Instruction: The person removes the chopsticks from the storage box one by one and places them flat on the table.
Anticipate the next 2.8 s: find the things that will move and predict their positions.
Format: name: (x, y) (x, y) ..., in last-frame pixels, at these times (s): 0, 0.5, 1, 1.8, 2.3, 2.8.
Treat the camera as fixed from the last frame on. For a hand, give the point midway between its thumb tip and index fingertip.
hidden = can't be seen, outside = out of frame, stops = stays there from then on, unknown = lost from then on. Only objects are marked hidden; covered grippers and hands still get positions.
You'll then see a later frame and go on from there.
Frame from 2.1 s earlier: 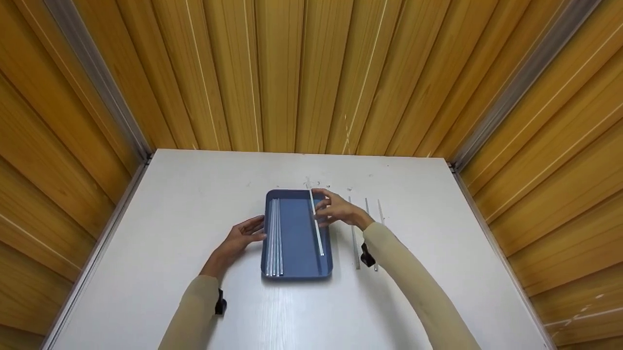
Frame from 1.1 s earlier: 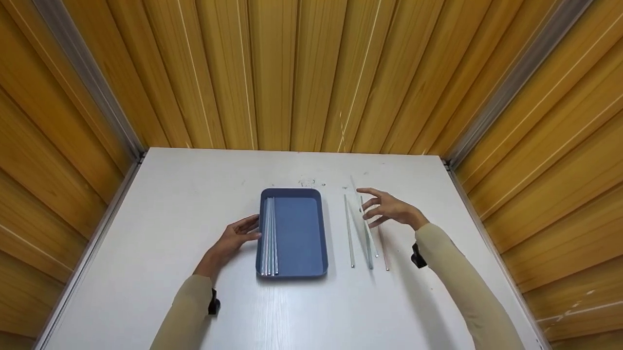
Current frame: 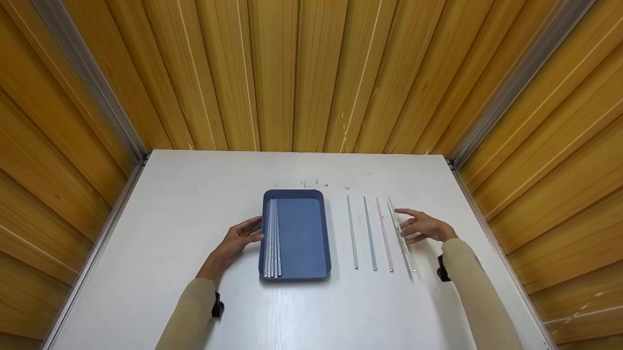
right hand: (405, 226) (403, 230) (402, 228) (384, 217) (340, 217) (300, 217)

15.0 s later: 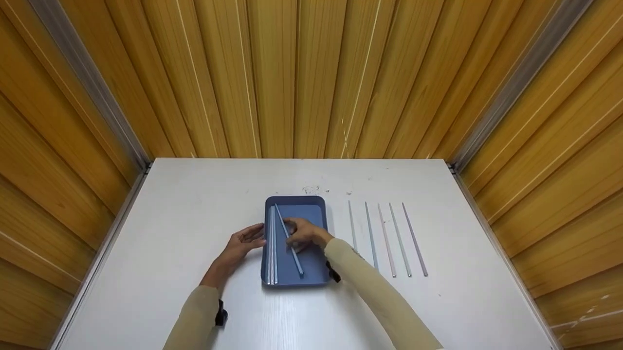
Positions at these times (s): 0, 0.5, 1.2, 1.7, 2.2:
light blue chopstick: (288, 239) (291, 238) (313, 231) (341, 228) (372, 226)
right hand: (289, 234) (294, 233) (317, 224) (345, 220) (376, 221)

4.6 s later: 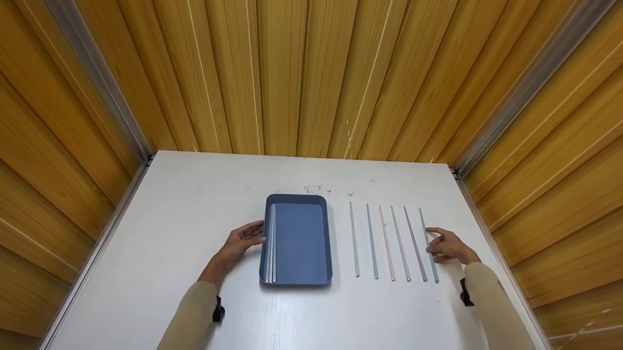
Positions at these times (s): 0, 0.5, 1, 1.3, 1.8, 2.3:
right hand: (433, 243) (436, 236) (407, 224) (387, 219) (358, 215) (333, 218)

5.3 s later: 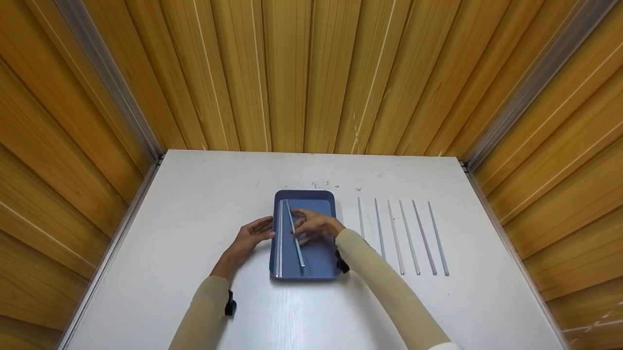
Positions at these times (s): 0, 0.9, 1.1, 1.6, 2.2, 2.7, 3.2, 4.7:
light blue chopstick: (295, 233) (321, 221) (330, 221) (353, 219) (386, 223) (417, 230) (441, 238) (453, 242)
right hand: (297, 227) (324, 213) (332, 212) (355, 212) (389, 215) (421, 224) (445, 231) (463, 239)

